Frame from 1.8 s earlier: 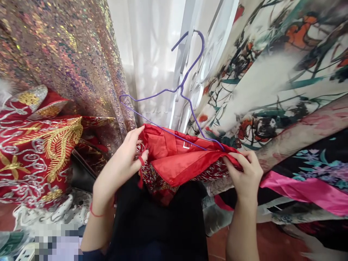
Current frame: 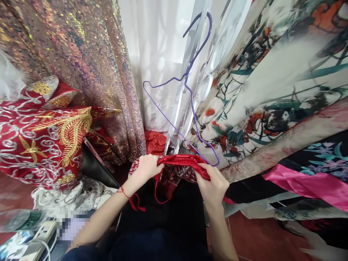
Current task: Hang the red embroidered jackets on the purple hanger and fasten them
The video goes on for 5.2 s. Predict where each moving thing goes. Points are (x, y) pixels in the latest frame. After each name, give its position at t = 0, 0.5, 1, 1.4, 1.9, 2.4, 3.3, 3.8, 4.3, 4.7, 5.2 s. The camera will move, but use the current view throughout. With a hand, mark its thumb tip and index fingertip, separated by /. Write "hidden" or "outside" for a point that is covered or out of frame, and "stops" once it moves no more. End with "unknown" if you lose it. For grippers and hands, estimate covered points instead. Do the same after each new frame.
red embroidered skirt with drawstring: (173, 173) (155, 168) (129, 163) (142, 143) (128, 137) (131, 129) (34, 164) (2, 173) outside outside (114, 139)
left hand: (161, 162)/(157, 162) (142, 123)/(146, 129) (139, 118)/(146, 120) (129, 135)/(119, 85) (95, 89)/(109, 91) (59, 58)/(77, 65) outside/(10, 183) outside outside outside (28, 176)/(32, 163)
right hand: (199, 166)/(196, 165) (174, 180)/(181, 156) (138, 142)/(148, 121) (148, 106)/(154, 110) (135, 143)/(135, 134) (145, 100)/(146, 96) (66, 164)/(28, 145) (62, 166)/(35, 145) (34, 160)/(35, 142) outside (131, 133)/(126, 126)

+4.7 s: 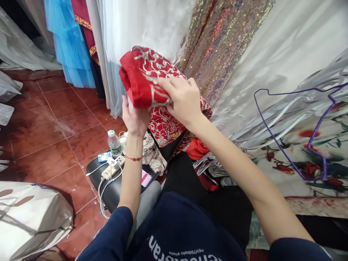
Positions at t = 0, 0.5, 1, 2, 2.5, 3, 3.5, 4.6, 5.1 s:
red embroidered skirt with drawstring: (152, 83) (214, 113) (255, 105) (288, 130) (316, 123) (292, 133) (259, 148) (275, 155) (300, 151)
left hand: (136, 98)/(152, 91) (182, 108)/(183, 102) (263, 59)/(257, 49) (299, 91)/(278, 100) outside/(327, 83) (316, 80)/(297, 91) (227, 83)/(223, 85) (254, 106)/(243, 115) (263, 118)/(255, 127)
right hand: (166, 95)/(158, 75) (237, 112)/(232, 105) (306, 99)/(305, 98) unknown

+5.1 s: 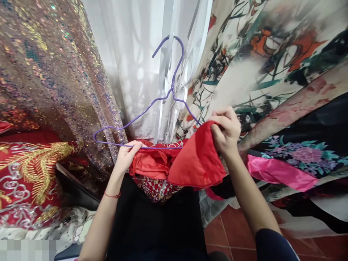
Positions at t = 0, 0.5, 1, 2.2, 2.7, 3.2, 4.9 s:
red embroidered skirt with drawstring: (174, 167) (164, 163) (160, 165) (169, 155) (166, 158) (161, 154) (141, 146)
left hand: (141, 143)/(145, 149) (130, 146)/(128, 142) (115, 155)/(119, 153) (131, 114)/(129, 127) (123, 117)/(123, 126) (129, 127)/(131, 118) unknown
right hand: (209, 121)/(202, 124) (185, 124)/(183, 126) (182, 127)/(181, 129) (188, 129)/(189, 125) (157, 129)/(153, 127) (144, 115)/(140, 121) (122, 104)/(116, 91)

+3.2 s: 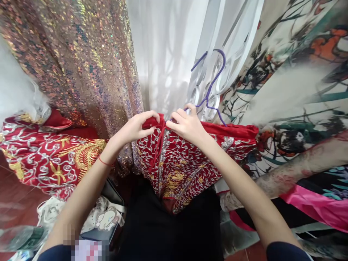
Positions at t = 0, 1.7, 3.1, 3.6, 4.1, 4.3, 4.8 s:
red embroidered skirt with drawstring: (185, 161) (168, 150) (185, 148) (186, 145) (181, 144) (179, 144) (185, 145)
right hand: (171, 120)/(167, 126) (154, 110)/(151, 98) (155, 163)/(156, 166) stops

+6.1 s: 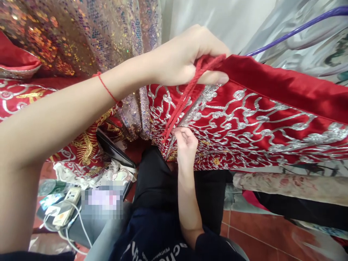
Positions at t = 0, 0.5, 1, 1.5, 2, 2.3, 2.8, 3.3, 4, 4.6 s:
red embroidered skirt with drawstring: (234, 120) (230, 118) (229, 119) (236, 118) (254, 121) (246, 130) (240, 134) (238, 139) (248, 134) (254, 134)
left hand: (231, 79)/(202, 83) (234, 81)/(203, 80) (234, 82)/(200, 80) (233, 78)/(203, 82) (248, 17)/(199, 80) (215, 61)/(200, 54) (178, 126)/(176, 124) (178, 116)/(180, 120) (177, 142)/(181, 148) (190, 113)/(190, 109)
right hand: (175, 129)/(175, 132) (176, 130)/(175, 135) (179, 125)/(176, 128) (189, 112)/(185, 117) (193, 103)/(188, 110) (189, 105)/(184, 110) (187, 116)/(182, 121) unknown

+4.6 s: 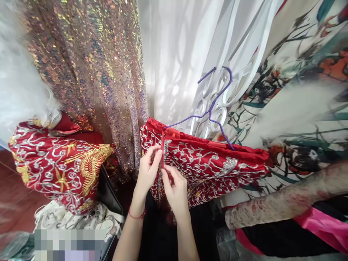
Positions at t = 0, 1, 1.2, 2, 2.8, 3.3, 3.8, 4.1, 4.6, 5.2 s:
red embroidered skirt with drawstring: (196, 163) (194, 168) (195, 168) (195, 168) (192, 174) (193, 175) (191, 178) (191, 176) stops
left hand: (159, 152)/(162, 150) (151, 161)/(150, 159) (153, 161)/(153, 157) (156, 157)/(156, 153) (150, 131)/(150, 138) (145, 141)/(148, 138) (165, 162)/(162, 159) (167, 158)/(165, 155) (150, 138)/(150, 140) (146, 128)/(147, 128)
right hand: (163, 171)/(158, 168) (164, 155)/(167, 154) (161, 156)/(165, 153) (160, 167)/(162, 154) (197, 141)/(193, 145) (172, 159)/(167, 148) (167, 151)/(159, 147) (164, 151)/(159, 150) (178, 144)/(173, 144) (191, 140)/(186, 142)

